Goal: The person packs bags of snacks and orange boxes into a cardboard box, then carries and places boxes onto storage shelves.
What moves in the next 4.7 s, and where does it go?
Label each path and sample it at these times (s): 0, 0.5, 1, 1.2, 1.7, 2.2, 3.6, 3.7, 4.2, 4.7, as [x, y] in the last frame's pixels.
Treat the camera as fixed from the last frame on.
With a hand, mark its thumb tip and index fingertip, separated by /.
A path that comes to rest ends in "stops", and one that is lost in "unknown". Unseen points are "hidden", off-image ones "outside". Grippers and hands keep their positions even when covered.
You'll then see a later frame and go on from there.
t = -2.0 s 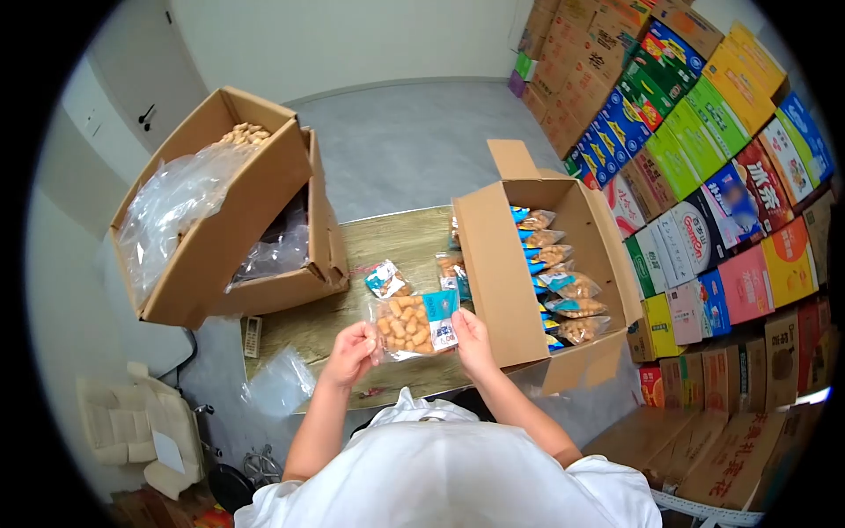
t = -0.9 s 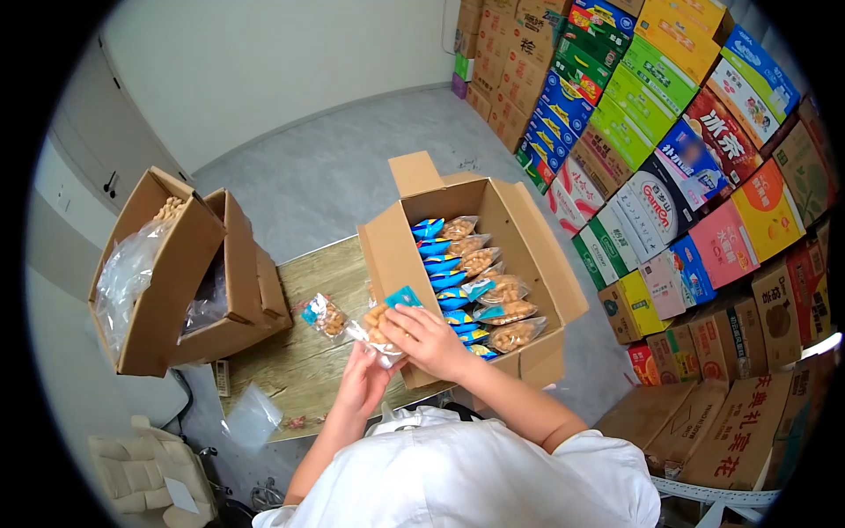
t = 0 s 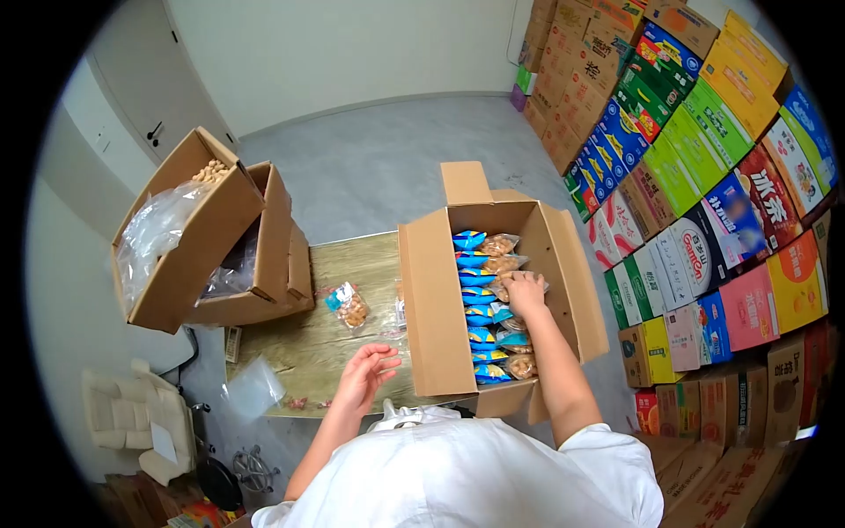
clear snack bag with teal and white label: [347, 305] [347, 305] [350, 306] [349, 306] [358, 332] [371, 327] [461, 337] [460, 338] [498, 304] [458, 321]
left hand: [376, 353]/[384, 349] [344, 342]/[350, 341] [346, 296]/[336, 285] [360, 309]/[338, 288] [350, 331]/[352, 325] [333, 306]/[349, 309] [430, 342]/[417, 340] [428, 336]/[411, 342] [412, 314]/[411, 287] [428, 304]/[441, 302]
right hand: [514, 292]/[506, 284] [433, 329]/[432, 322] [398, 364]/[394, 357] [400, 371]/[394, 360] [382, 374]/[380, 359] [408, 316]/[411, 327] [509, 311]/[499, 323] [510, 310]/[501, 322] [547, 289]/[538, 304] [489, 313]/[504, 295]

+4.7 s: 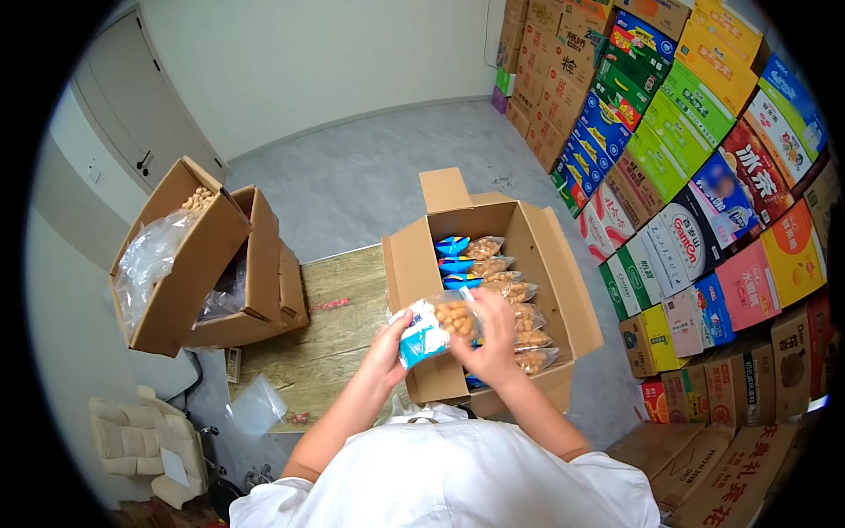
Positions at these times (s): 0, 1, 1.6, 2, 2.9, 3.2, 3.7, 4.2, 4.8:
clear snack bag with teal and white label: [438, 326] [489, 272] stops
clear snack bag with teal and white label: [375, 303] [375, 303] [375, 303] [375, 303] [363, 315] [385, 309] [489, 238] [488, 254] [482, 246]
left hand: [411, 312]/[424, 308] [364, 331]/[377, 331] [367, 335]/[371, 335] [391, 331]/[387, 333] [335, 312]/[337, 314] [347, 302]/[347, 303] [402, 330]/[406, 336] [377, 344]/[382, 348] [371, 335]/[376, 338]
right hand: [468, 315]/[481, 297] [501, 283]/[489, 263] [433, 326]/[423, 302] [444, 322]/[438, 302] [403, 340]/[398, 289] [403, 326]/[392, 293] [507, 253]/[497, 229] [480, 264]/[480, 246] [423, 316]/[419, 281]

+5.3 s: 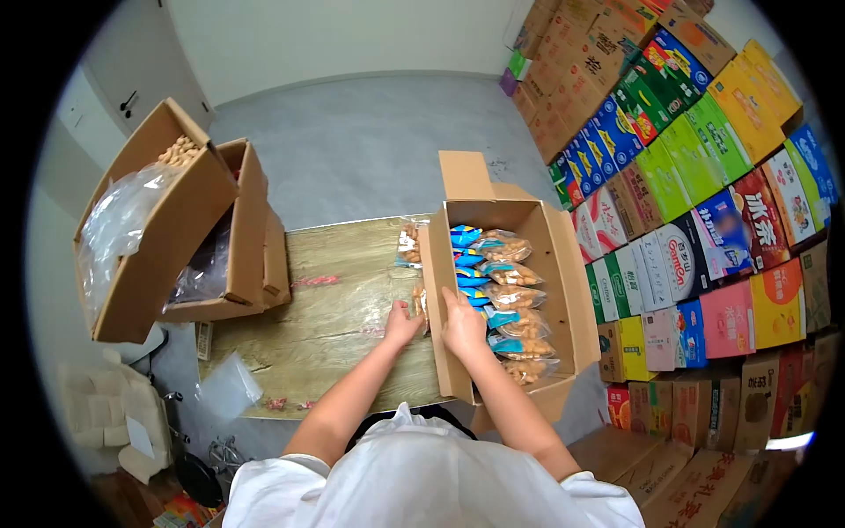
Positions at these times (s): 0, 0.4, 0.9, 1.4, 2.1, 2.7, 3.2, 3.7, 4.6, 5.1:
clear snack bag with teal and white label: [420, 305] [414, 304] [374, 314] [420, 324] [503, 240] [491, 230] [504, 226] stops
clear snack bag with teal and white label: [411, 243] [411, 243] [411, 243] [411, 243] [411, 243] [411, 243] [411, 243] [411, 243] [405, 252] [366, 278]
left hand: [422, 315]/[406, 307] [405, 322]/[399, 331] [348, 323]/[355, 318] [370, 321]/[387, 314] [416, 326]/[419, 335] [384, 335]/[388, 343] [371, 314]/[374, 321] [403, 276]/[392, 269] [399, 265]/[397, 266] [338, 288]/[331, 291]
right hand: [453, 322]/[448, 291] [452, 320]/[448, 290] [445, 316]/[449, 283] [433, 330]/[424, 317] [521, 252]/[518, 229] [506, 230]/[504, 221] [436, 302]/[445, 267] [451, 316]/[445, 289] [449, 311]/[447, 282] [433, 331]/[444, 290]

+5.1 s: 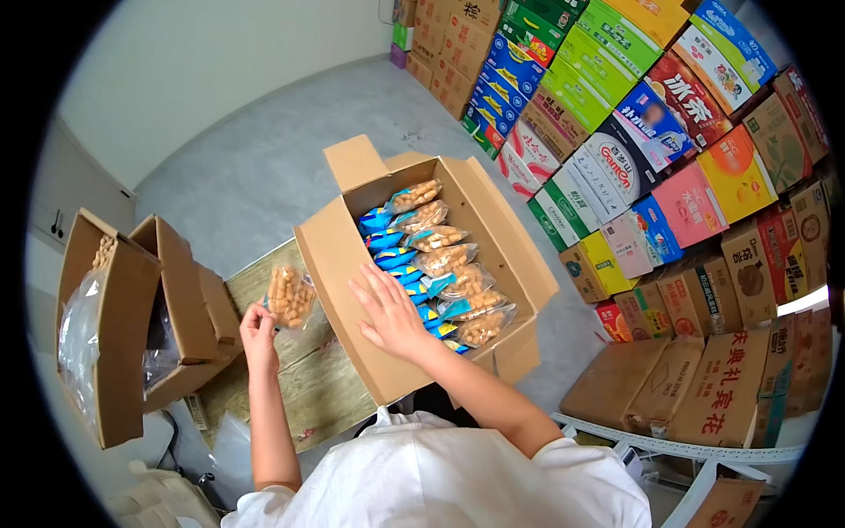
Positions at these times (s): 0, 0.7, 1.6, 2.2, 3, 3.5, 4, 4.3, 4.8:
clear snack bag with teal and white label: [288, 297] [405, 322] [500, 240] [498, 243] [479, 295] [474, 301] [470, 307] stops
left hand: [271, 315]/[266, 321] [383, 348]/[377, 356] [498, 329]/[522, 318] [478, 308]/[487, 290] [468, 317]/[484, 281] [496, 319]/[495, 299] [472, 340]/[456, 316] [378, 372]/[348, 362] [422, 387]/[429, 387]
right hand: [366, 323]/[354, 280] [436, 339]/[455, 276] [497, 262]/[509, 239] [497, 264]/[510, 238] [499, 325]/[487, 316] [455, 284]/[449, 246] [450, 297]/[442, 256] [510, 295]/[501, 282] [529, 314]/[520, 313]

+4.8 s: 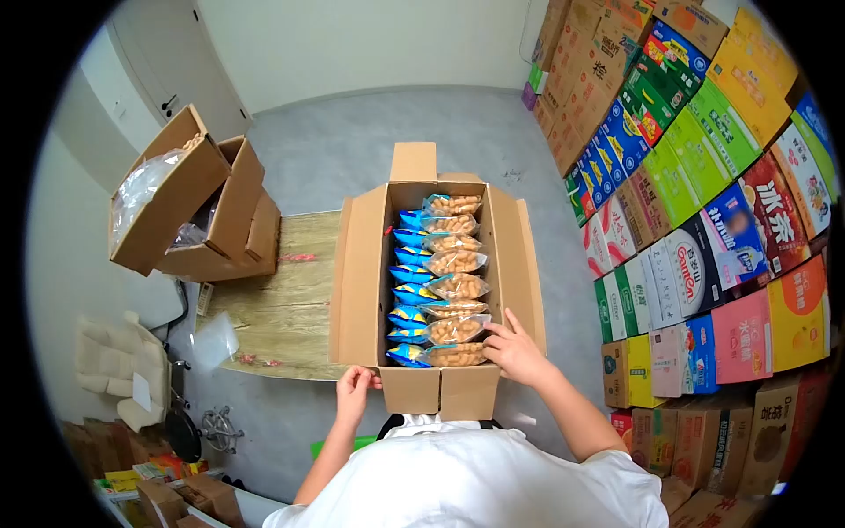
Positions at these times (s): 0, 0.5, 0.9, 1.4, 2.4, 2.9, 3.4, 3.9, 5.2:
orange cardboard snack carton: [437, 280] [437, 280] [437, 280] [440, 291] [452, 263] [444, 268] [447, 265] [442, 270] [442, 275]
left hand: [367, 370]/[373, 374] [374, 403]/[384, 408] [412, 400]/[410, 380] [384, 431]/[402, 394] [468, 326]/[433, 331] [467, 327]/[433, 331] [467, 326]/[434, 330] [467, 326]/[435, 332] [514, 364]/[492, 348]
right hand: [500, 363]/[489, 355] [533, 373]/[491, 344] [510, 345]/[491, 316] [505, 338]/[490, 314] [502, 248]/[501, 243] [479, 163]/[474, 171] [472, 198]/[463, 169] [444, 135]/[423, 153] [503, 206]/[474, 177]

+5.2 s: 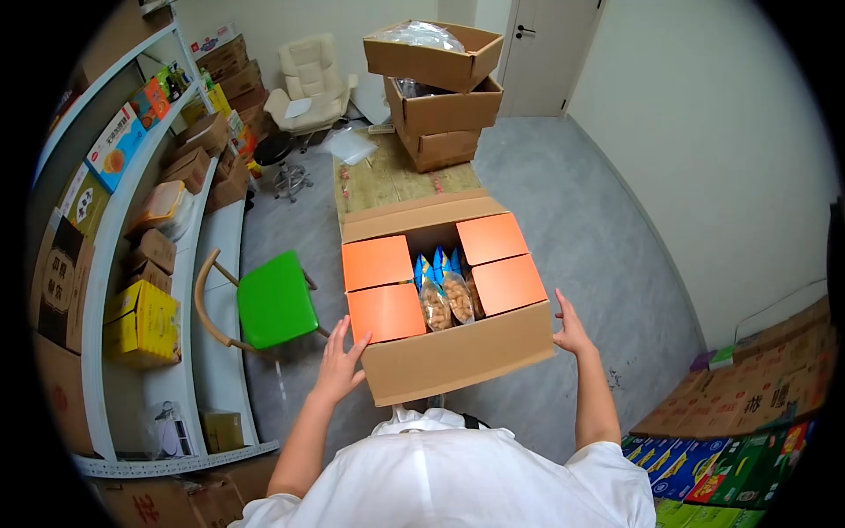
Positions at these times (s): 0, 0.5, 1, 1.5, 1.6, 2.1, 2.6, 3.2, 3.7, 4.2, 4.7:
orange cardboard snack carton: [444, 288] [437, 286] [439, 271] [444, 262] [443, 266] [444, 254] [446, 264] stops
left hand: [366, 368]/[371, 333] [358, 340]/[339, 310] [368, 307]/[352, 279] [372, 301]/[365, 284] [372, 303]/[365, 285] [373, 300]/[363, 284] [373, 303]/[363, 287] [355, 288]/[337, 270] [360, 287]/[342, 271] stops
right hand: [539, 333]/[554, 289] [542, 289]/[569, 253] [533, 254]/[537, 243] [521, 194]/[514, 201] [507, 190]/[500, 201] [521, 176]/[514, 179] [512, 233]/[513, 219] [512, 250]/[508, 231] [521, 248]/[507, 238] [518, 251]/[505, 234] [506, 250]/[504, 223]

